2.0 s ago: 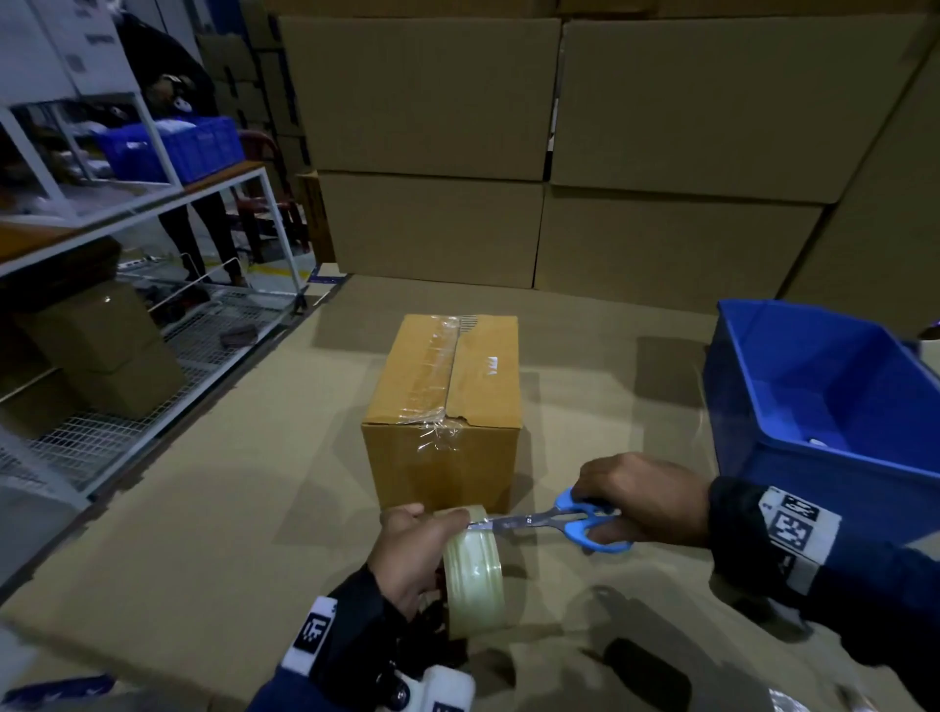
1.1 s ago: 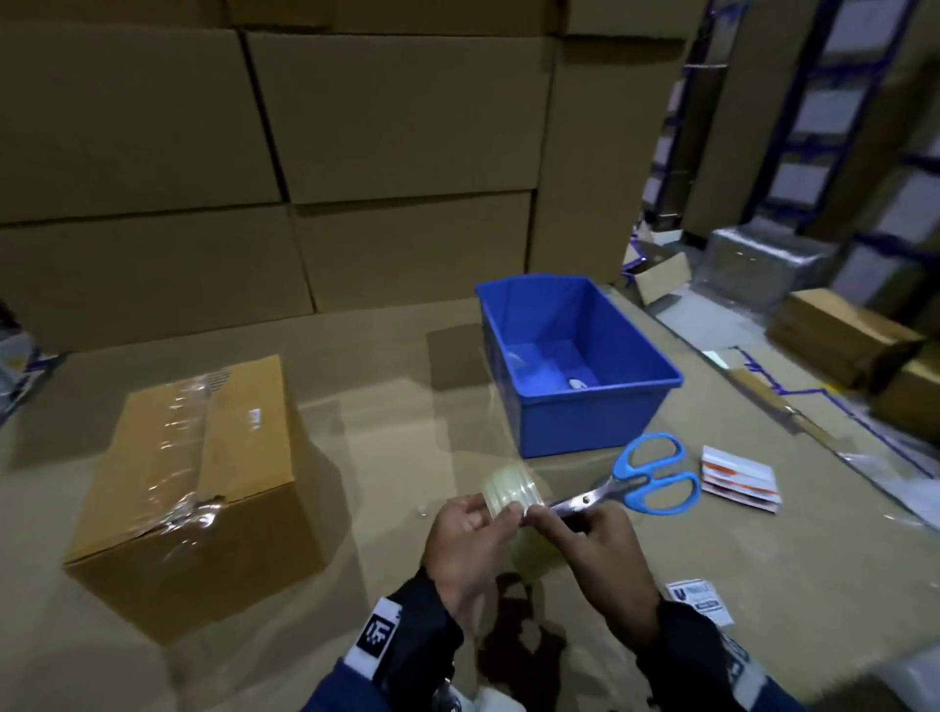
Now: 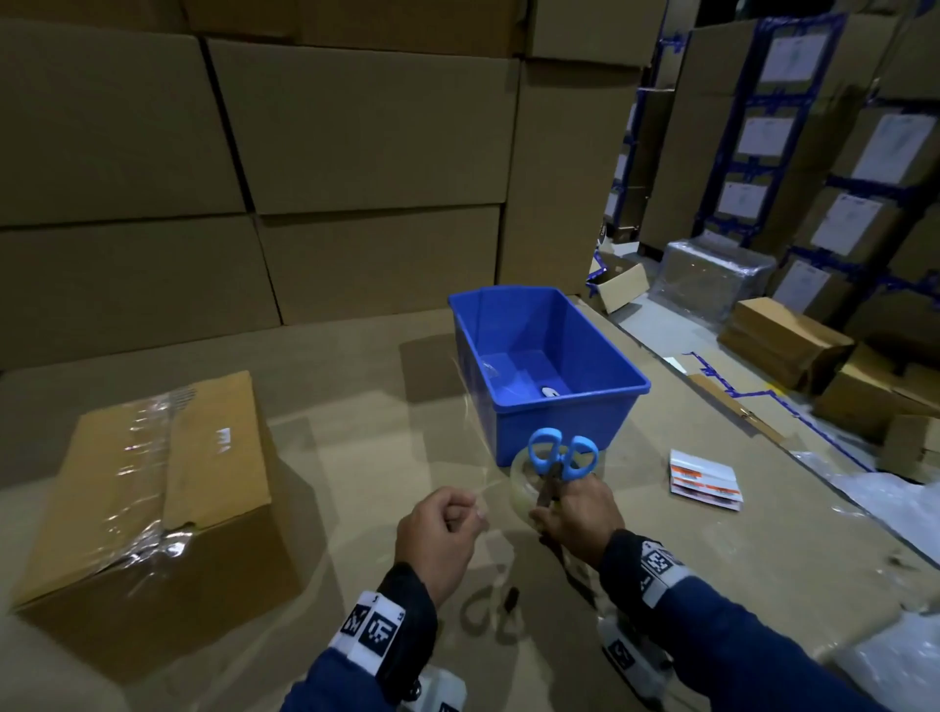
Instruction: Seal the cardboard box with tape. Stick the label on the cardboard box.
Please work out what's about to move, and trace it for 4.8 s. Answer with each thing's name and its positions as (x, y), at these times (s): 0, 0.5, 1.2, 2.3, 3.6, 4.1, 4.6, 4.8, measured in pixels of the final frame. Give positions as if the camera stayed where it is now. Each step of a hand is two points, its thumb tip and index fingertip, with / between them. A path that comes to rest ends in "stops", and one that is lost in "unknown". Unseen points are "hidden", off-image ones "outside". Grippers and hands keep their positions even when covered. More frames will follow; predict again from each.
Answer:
small taped cardboard box: (159, 514) (159, 514) (160, 509) (182, 505) (224, 496) (229, 510) (256, 513) (268, 509)
left hand: (482, 511)/(477, 509) (345, 572)/(341, 557) (149, 562)/(129, 526) (154, 600)/(101, 502) (136, 452)/(82, 424) (123, 555)/(55, 506) (132, 589)/(100, 578) (142, 588)/(117, 579)
right hand: (530, 507)/(540, 505) (530, 599)/(557, 578) (154, 542)/(219, 481) (151, 589)/(232, 492) (210, 549)/(285, 448) (326, 514)/(336, 465) (333, 529)/(340, 452) (351, 508)/(360, 438)

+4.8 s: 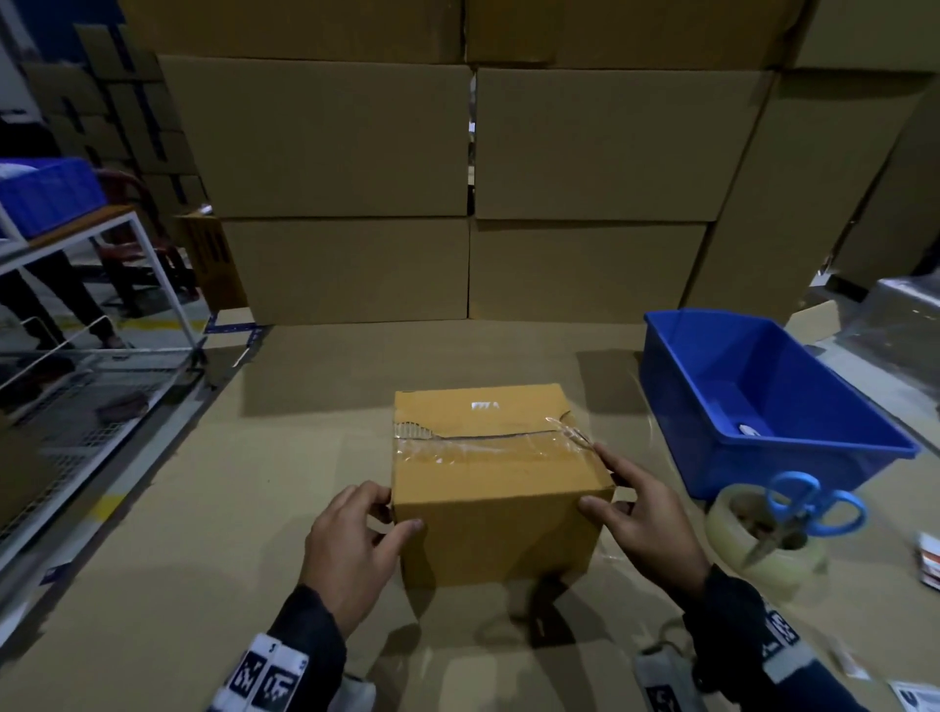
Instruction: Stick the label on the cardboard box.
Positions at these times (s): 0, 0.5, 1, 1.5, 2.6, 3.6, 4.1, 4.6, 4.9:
white fragile label: (916, 696) (916, 696) (916, 696) (902, 705) (914, 702) (522, 561) (454, 538) (448, 532) (447, 530)
left hand: (418, 520)/(402, 507) (512, 526)/(502, 511) (788, 637)/(773, 627) (907, 699)/(892, 664) outside/(884, 665) (434, 526)/(440, 480) (410, 552)/(418, 466) (423, 566)/(419, 472) (424, 559)/(419, 475)
right hand: (582, 501)/(593, 438) (699, 546)/(661, 517) outside/(842, 650) outside/(930, 665) outside (536, 556)/(540, 554) (450, 528)/(448, 534) (438, 524)/(444, 514) (442, 525)/(445, 524)

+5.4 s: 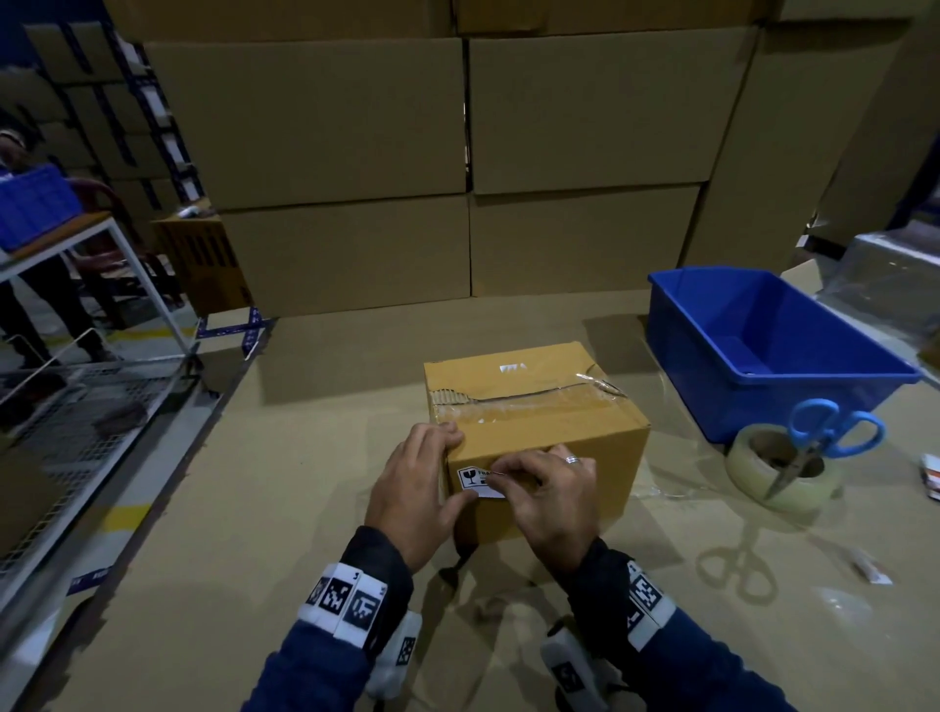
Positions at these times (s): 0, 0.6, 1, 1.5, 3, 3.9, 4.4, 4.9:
left hand: (479, 493)/(460, 437) (480, 493)/(461, 441) (478, 494)/(462, 441) (477, 481)/(460, 442) (468, 466)/(464, 444) (472, 478)/(463, 446) (460, 455)/(463, 446) (711, 511)/(710, 495)
right hand: (485, 475)/(491, 472) (482, 476)/(493, 473) (480, 475)/(498, 470) (487, 469)/(518, 437) (502, 456)/(518, 444) (500, 470)/(522, 445) (528, 468)/(526, 438) (778, 538)/(783, 529)

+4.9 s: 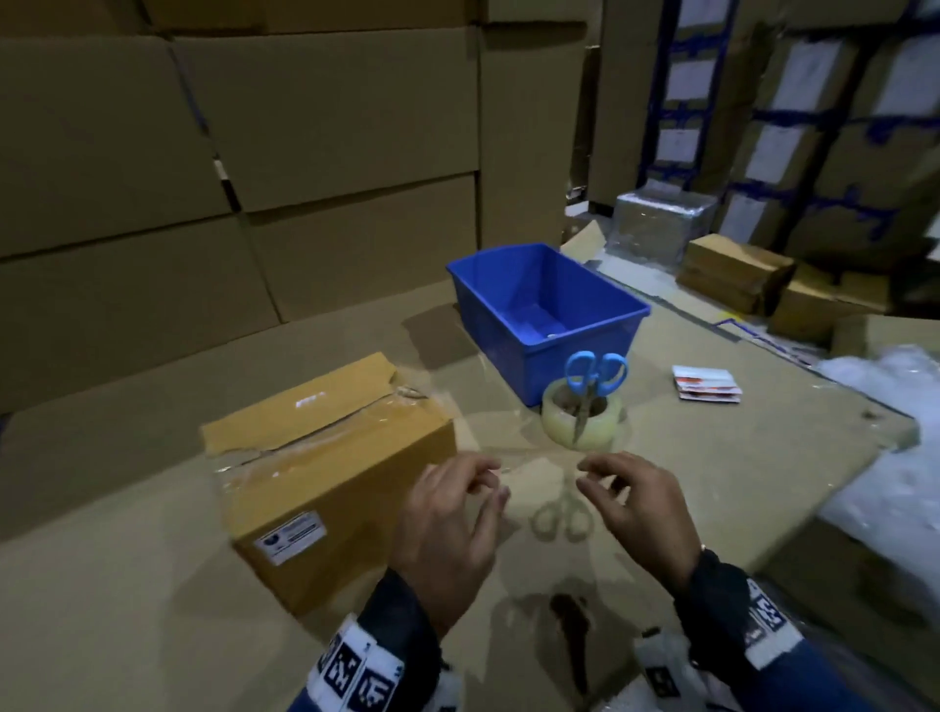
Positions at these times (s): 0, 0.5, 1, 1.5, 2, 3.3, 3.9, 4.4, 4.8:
small orange and white barcode label: (651, 476) (666, 466) (671, 467) (667, 460) (652, 459) (544, 408) (397, 408) (392, 423) (389, 425)
left hand: (505, 489)/(505, 473) (662, 469)/(638, 469) (653, 464)/(638, 459) (647, 462)/(641, 443) (620, 457)/(617, 438) (493, 436)/(499, 410) (366, 434)/(367, 408) (374, 446)/(371, 425) (373, 446)/(371, 426)
right hand: (578, 482)/(579, 473) (679, 468)/(667, 462) (683, 471)/(663, 463) (663, 461)/(654, 447) (645, 462)/(651, 467) (528, 419)/(553, 426) (388, 420)/(411, 416) (382, 435)/(409, 425) (382, 437)/(407, 423)

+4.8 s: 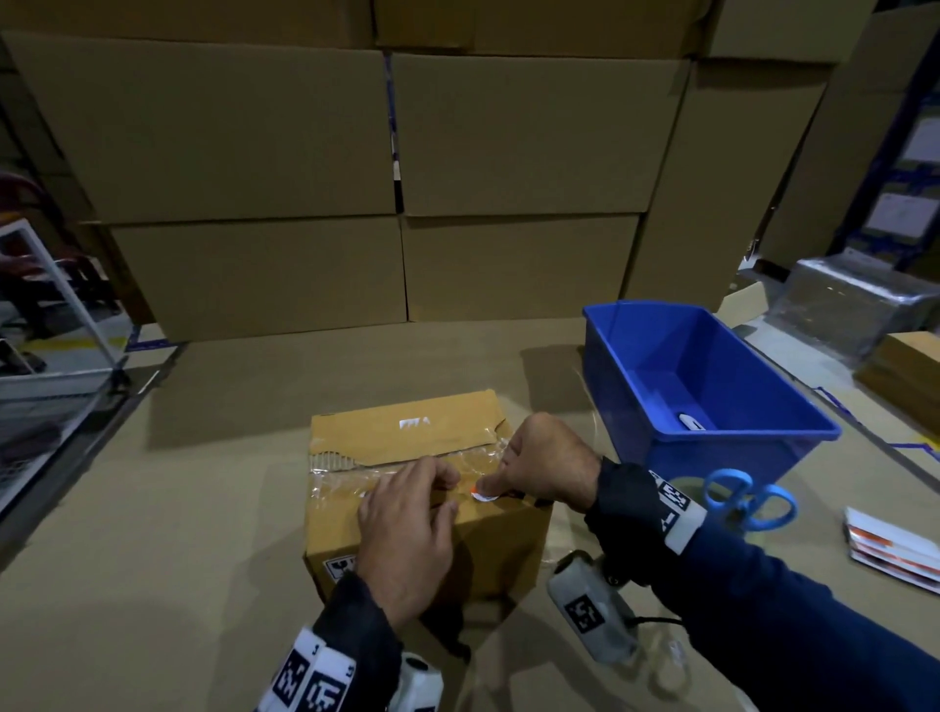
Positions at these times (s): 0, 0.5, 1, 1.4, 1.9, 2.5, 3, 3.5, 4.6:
left hand: (459, 501)/(464, 482) (461, 498)/(465, 480) (462, 497)/(466, 480) (459, 491)/(487, 473) (459, 504)/(489, 479) (482, 506)/(492, 480) stops
right hand: (471, 490)/(500, 484) (462, 498)/(509, 474) (468, 488)/(512, 468) (496, 484)/(519, 468) (496, 478)/(529, 467) (497, 475)/(530, 460) (500, 481)/(526, 459) (501, 470)/(523, 460) (503, 488)/(521, 464)

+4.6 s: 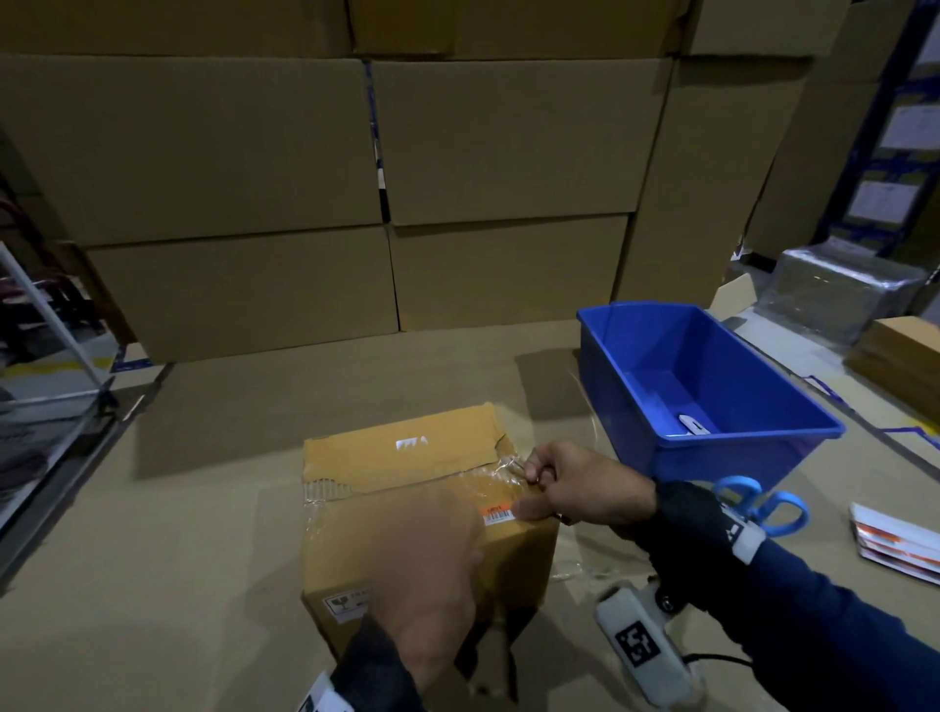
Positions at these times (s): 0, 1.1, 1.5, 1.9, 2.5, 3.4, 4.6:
small taped cardboard box: (426, 517) (426, 517) (426, 517) (434, 528) (429, 529) (427, 528) (418, 498)
small orange and white barcode label: (499, 514) (490, 532) (491, 552) (484, 563) (468, 575) stops
left hand: (488, 534)/(490, 505) (479, 545)/(490, 510) (383, 590)/(373, 513) (348, 610)/(342, 531) (360, 639)/(350, 540) (383, 590)/(378, 525) (410, 503)/(398, 469)
right hand: (506, 508)/(523, 482) (499, 499)/(522, 485) (501, 500)/(521, 488) (507, 505)/(508, 491) (505, 512)/(507, 498) (488, 556)/(500, 492) (479, 485)/(501, 454)

